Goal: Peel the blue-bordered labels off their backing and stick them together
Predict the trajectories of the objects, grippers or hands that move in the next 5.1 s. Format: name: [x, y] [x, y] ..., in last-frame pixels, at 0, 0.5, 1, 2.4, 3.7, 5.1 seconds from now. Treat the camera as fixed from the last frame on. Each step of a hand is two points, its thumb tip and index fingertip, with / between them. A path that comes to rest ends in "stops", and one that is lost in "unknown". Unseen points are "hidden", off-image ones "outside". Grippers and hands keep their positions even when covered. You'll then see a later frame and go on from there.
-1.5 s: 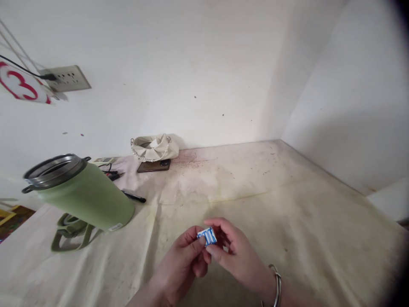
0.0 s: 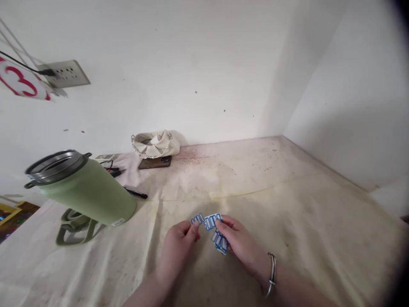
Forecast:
stack of blue-bordered labels: [212, 222] [205, 226] [200, 225] [205, 228] [202, 219] [195, 227]
left hand: [200, 223]/[199, 237] [201, 225]/[197, 239] [193, 219]/[196, 226] [199, 225]/[202, 222] [208, 227]/[209, 238] [208, 233]/[213, 237]
right hand: [214, 219]/[210, 227] [207, 231]/[209, 240] [207, 235]/[213, 242] [212, 225]/[214, 231] [208, 231]/[210, 235] [210, 232]/[213, 237]

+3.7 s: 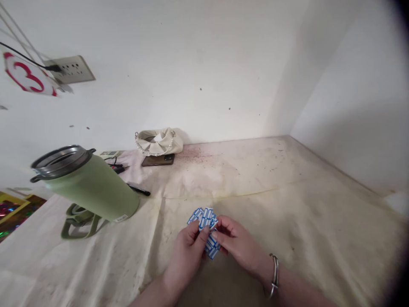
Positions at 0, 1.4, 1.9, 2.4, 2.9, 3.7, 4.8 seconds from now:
stack of blue-bordered labels: [204, 218] [197, 226] [195, 223] [206, 229] [207, 228] [202, 219] [198, 219]
left hand: [211, 227]/[212, 238] [211, 232]/[216, 237] [203, 225]/[208, 236] [198, 222]/[199, 214] [196, 219]/[199, 215] [203, 223]/[208, 228] [200, 218]/[201, 221]
right hand: [211, 231]/[212, 235] [213, 232]/[216, 237] [224, 214]/[222, 228] [221, 225]/[217, 217] [217, 234]/[217, 240] [229, 212]/[227, 207] [230, 208]/[227, 211]

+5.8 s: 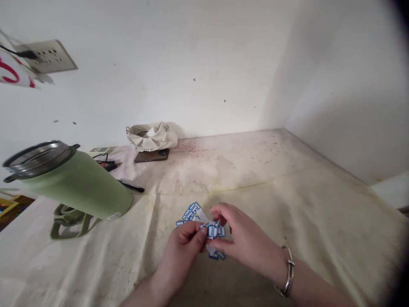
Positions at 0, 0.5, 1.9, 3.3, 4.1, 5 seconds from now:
stack of blue-bordered labels: [213, 230] [210, 230] [207, 222] stops
left hand: [209, 228]/[210, 242] [210, 228]/[210, 233] [199, 220]/[200, 217] [208, 229]/[205, 231] [208, 229]/[205, 230] [204, 226]/[201, 230]
right hand: [214, 240]/[210, 220] [212, 240]/[202, 225] [216, 215]/[218, 229] [214, 221]/[217, 225] [212, 224]/[215, 235] [214, 219]/[215, 228]

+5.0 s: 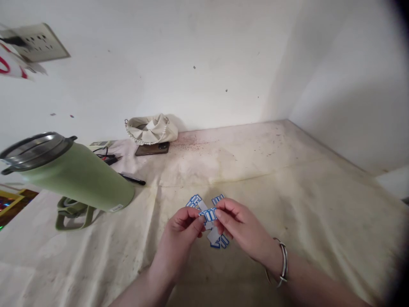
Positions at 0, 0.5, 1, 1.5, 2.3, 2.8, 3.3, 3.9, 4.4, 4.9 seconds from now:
stack of blue-bordered labels: [208, 215] [193, 205] [199, 210] [206, 221] [196, 223] [211, 239] [216, 243] [218, 243] [216, 240] [214, 238]
left hand: [205, 217]/[202, 220] [187, 208]/[186, 213] [194, 212]/[190, 219] [203, 223]/[199, 231] [193, 225]/[190, 234] [206, 240]/[202, 247] [214, 246]/[211, 251] [213, 247]/[214, 251] [211, 244]/[208, 247] [212, 244]/[211, 244]
right hand: [215, 210]/[216, 219] [219, 240]/[213, 232] [218, 223]/[219, 228] [224, 220]/[216, 220] [236, 210]/[229, 211] [218, 243]/[207, 235] [220, 247]/[220, 251] [221, 246]/[223, 249] [214, 251]/[219, 224] [216, 242]/[216, 248]

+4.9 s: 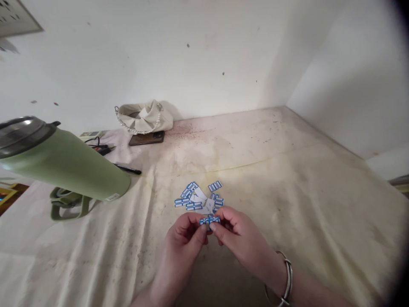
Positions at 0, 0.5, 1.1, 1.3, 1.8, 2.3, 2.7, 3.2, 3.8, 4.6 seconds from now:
stack of blue-bordered labels: [210, 221] [206, 222] [198, 215] [186, 207] [187, 208] [189, 209] [205, 223] [207, 225] stops
left hand: [207, 226]/[206, 226] [204, 220]/[207, 220] [195, 215]/[194, 218] [182, 209]/[179, 215] [184, 210]/[180, 215] [184, 209]/[182, 215] [206, 224]/[201, 229] [207, 229]/[204, 232] [208, 226]/[204, 229] [210, 229]/[205, 231]
right hand: [211, 224]/[211, 230] [207, 239]/[204, 207] [217, 218]/[212, 201] [224, 206]/[221, 203] [209, 218]/[204, 210] [219, 208]/[218, 214] [215, 227]/[210, 231] [221, 228]/[220, 232] [216, 223]/[207, 215] [219, 222]/[213, 228]

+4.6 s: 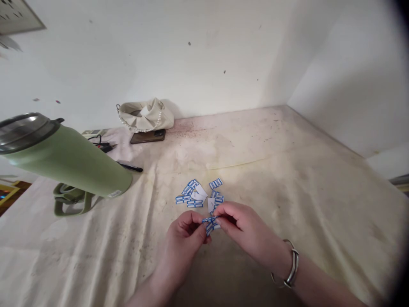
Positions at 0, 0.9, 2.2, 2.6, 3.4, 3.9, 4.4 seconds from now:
stack of blue-bordered labels: [210, 222] [211, 218] [195, 205] [197, 206] [212, 221] stops
left hand: [211, 225]/[206, 227] [205, 219]/[202, 221] [189, 210]/[186, 211] [191, 210]/[189, 212] [211, 224]/[208, 227] [213, 226]/[209, 228] [215, 226]/[210, 227]
right hand: [219, 218]/[214, 224] [214, 229]/[213, 218] [222, 219]/[222, 218] [222, 221]/[221, 223] [220, 223]/[221, 230] [221, 223]/[224, 226] [222, 224]/[223, 228]

